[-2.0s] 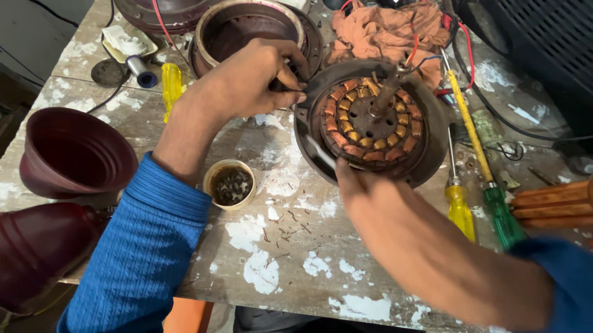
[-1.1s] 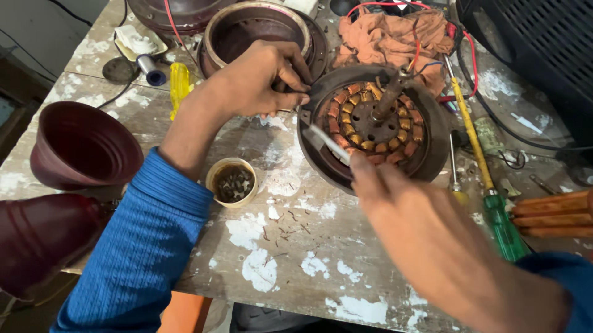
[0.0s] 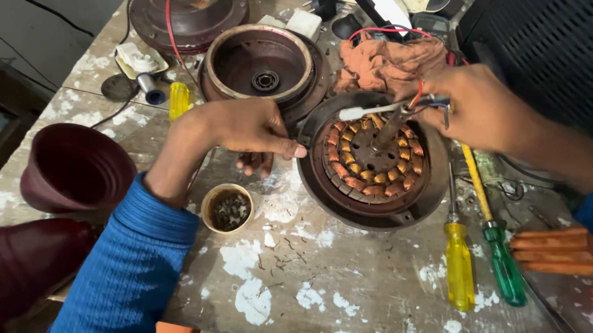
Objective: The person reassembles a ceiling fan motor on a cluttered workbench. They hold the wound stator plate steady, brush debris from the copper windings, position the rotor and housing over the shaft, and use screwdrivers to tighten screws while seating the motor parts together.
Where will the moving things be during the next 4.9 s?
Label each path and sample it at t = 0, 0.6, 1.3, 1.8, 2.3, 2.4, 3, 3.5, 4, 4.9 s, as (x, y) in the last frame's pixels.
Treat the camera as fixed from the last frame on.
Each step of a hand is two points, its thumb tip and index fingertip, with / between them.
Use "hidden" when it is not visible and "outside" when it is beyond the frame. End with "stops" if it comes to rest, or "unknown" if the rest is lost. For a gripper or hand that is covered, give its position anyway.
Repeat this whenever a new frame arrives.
grey and white toothbrush: (394, 107) (356, 104) (366, 87) (382, 83) (394, 83) (398, 83) (402, 84) (420, 95) (414, 88) (326, 88)
left hand: (300, 156)/(273, 165) (308, 160)/(277, 174) (308, 169)/(278, 187) (309, 170)/(279, 188) (307, 169)/(277, 187) (307, 168)/(280, 185) (304, 168)/(275, 184) stops
right hand: (420, 118)/(410, 98) (369, 103)/(359, 94) (379, 85)/(371, 84) (398, 82)/(385, 77) (412, 79)/(401, 73) (420, 79)/(406, 72) (444, 81)/(410, 71) (466, 88)/(457, 79) (454, 84)/(454, 82) (356, 88)/(321, 91)

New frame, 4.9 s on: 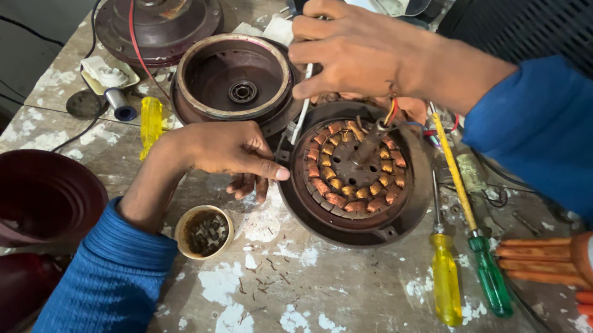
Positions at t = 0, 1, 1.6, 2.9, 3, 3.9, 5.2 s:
grey and white toothbrush: (307, 96) (343, 85) (327, 96) (343, 95) (342, 97) (354, 93) (349, 95)
right hand: (337, 95)/(302, 100) (370, 85)/(332, 79) (341, 101)/(320, 92) (364, 96)/(331, 89) (363, 94)/(332, 90) (371, 89)/(342, 89) (360, 96)/(369, 83)

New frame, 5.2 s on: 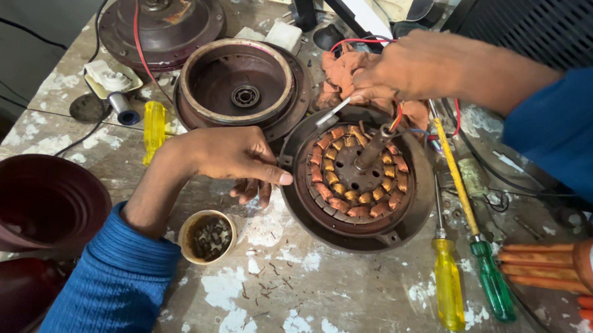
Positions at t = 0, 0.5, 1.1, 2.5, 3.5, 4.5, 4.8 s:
grey and white toothbrush: (350, 99) (346, 103) (355, 98) (404, 112) (375, 93) (314, 108) (327, 109)
right hand: (361, 100)/(370, 87) (353, 108)/(349, 96) (369, 100)/(367, 89) (418, 125)/(425, 101) (393, 74)/(398, 70) (311, 125)/(290, 111) (326, 123)/(306, 110)

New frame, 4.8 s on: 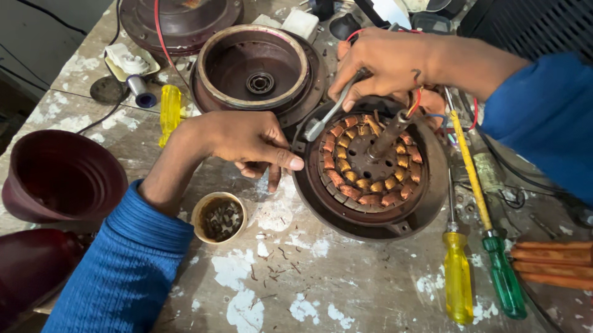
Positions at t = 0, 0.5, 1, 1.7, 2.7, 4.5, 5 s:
grey and white toothbrush: (340, 100) (334, 107) (346, 100) (333, 109) (340, 106) hidden (336, 27)
motor plate with copper-wound stator: (371, 163) (364, 161) (358, 154) (359, 156) (360, 158) (367, 158) (367, 158)
left hand: (301, 169)/(267, 186) (294, 165)/(259, 181) (301, 147)/(270, 158) (301, 150)/(277, 159) (295, 152)/(266, 160) (326, 91)/(303, 102) (352, 47)/(338, 55)
right hand: (339, 113)/(319, 100) (316, 125)/(302, 111) (327, 125)/(314, 98) (321, 110)/(327, 90) (332, 104)/(343, 87) unknown

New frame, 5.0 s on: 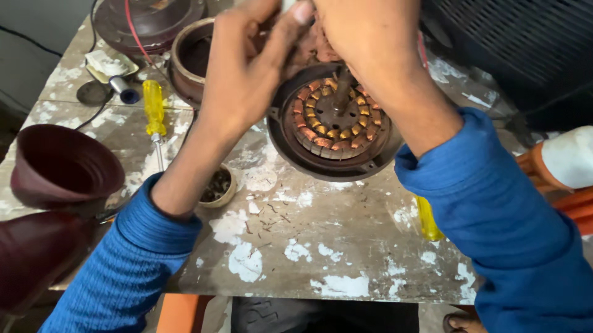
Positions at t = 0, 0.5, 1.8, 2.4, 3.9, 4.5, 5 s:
grey and white toothbrush: (289, 6) (251, 75) (243, 114) (238, 120) (237, 124) (247, 113) (254, 111)
left hand: (304, 18)/(295, 30) (242, 92)/(234, 94) (198, 144)/(237, 97) (181, 149)/(224, 111) (183, 154)/(226, 109) (239, 123)/(233, 123) (249, 122)/(247, 115)
right hand: (311, 11)/(306, 13) outside (370, 97)/(369, 79) (371, 91)/(367, 86) (372, 93)/(370, 96) (375, 87)/(375, 96) (373, 85)/(374, 95)

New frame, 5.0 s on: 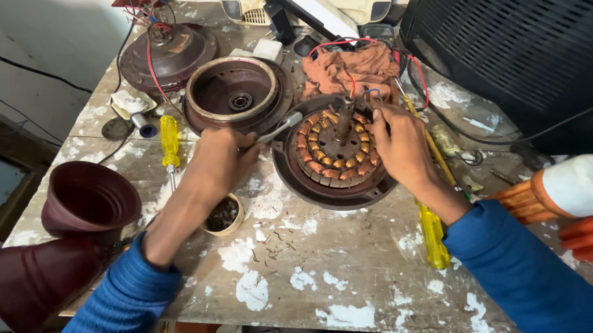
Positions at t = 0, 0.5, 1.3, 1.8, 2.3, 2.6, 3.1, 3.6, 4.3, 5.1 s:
grey and white toothbrush: (262, 139) (254, 147) (253, 183) (251, 164) (251, 161) (268, 152) (282, 162) (281, 166) (277, 173) (283, 170)
left hand: (258, 149)/(256, 142) (255, 153)/(244, 159) (250, 184)/(236, 195) (244, 174)/(231, 185) (249, 170)/(239, 187) (256, 177)/(258, 177) (275, 202)/(283, 208) (274, 204)/(284, 202) (273, 214)/(280, 211) (285, 206)/(292, 206)
right hand: (376, 111)/(379, 119) (375, 105)/(379, 116) (380, 107)/(380, 114) (379, 107)/(383, 118) (380, 106)/(384, 117) (380, 107)/(383, 117) (380, 108)/(383, 116) (385, 111)/(378, 100) (378, 113)/(376, 100) (375, 104)/(380, 95)

